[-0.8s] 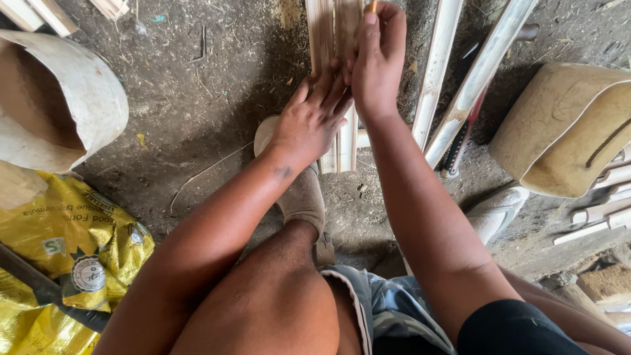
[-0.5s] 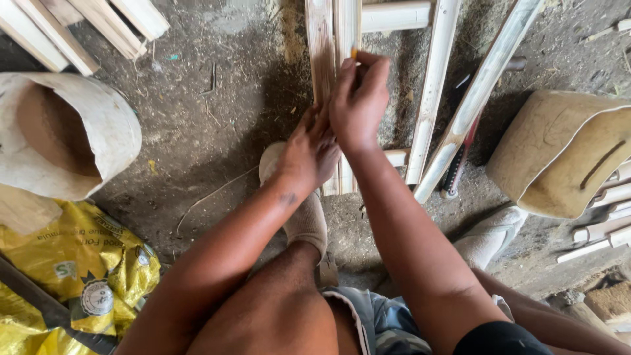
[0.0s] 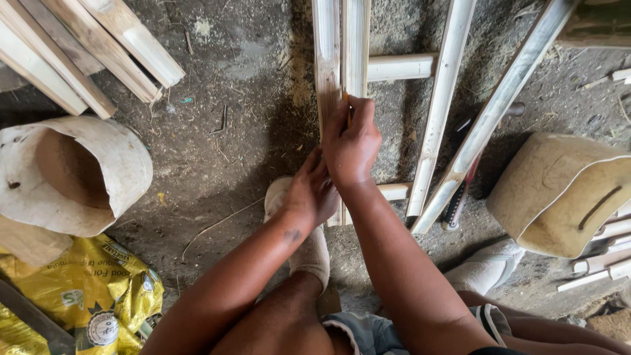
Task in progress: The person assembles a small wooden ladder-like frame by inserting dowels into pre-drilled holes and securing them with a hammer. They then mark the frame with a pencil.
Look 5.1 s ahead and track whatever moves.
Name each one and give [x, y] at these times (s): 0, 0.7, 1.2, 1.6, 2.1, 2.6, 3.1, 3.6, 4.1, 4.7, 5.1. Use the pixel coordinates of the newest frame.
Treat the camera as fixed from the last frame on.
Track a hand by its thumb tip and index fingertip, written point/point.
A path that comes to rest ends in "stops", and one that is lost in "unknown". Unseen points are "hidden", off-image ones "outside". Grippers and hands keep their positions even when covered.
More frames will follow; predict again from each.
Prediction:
yellow pencil: [348, 108] [347, 104] [358, 83] [349, 32] [344, 26] [344, 27] [392, 51] [417, 176] [494, 168] [499, 120] [451, 161]
long split bamboo slat: [327, 87] [327, 87] [327, 87] [327, 87] [327, 87] [327, 87] [327, 87] [307, 17] [272, 8] [312, 8] [322, 46]
bamboo ladder frame: [399, 79] [399, 79] [399, 79] [399, 79] [399, 79] [399, 79] [399, 79] [359, 27] outside outside hidden
long split bamboo slat: [493, 110] [493, 110] [493, 110] [493, 110] [493, 110] [493, 110] [493, 110] [493, 110] [493, 110] [474, 76] [473, 71]
left hand: [339, 185]/[346, 164] [338, 189]/[342, 162] [340, 191]/[346, 164] [335, 199]/[347, 174] [334, 197]/[347, 175] [338, 195]/[352, 170] [349, 177]/[351, 148] [330, 161]/[310, 122] [312, 214]/[284, 169] [326, 155]/[305, 108] [331, 144]/[305, 106]
right hand: [342, 102]/[349, 105] [342, 98]/[350, 101] [357, 83]/[362, 84] [343, 16]/[346, 23] [340, 8]/[346, 10] [337, 8]/[344, 9] [398, 60]/[381, 68] [399, 182]/[424, 183] [486, 155]/[481, 156] [474, 121]/[497, 120] [432, 172]/[450, 174]

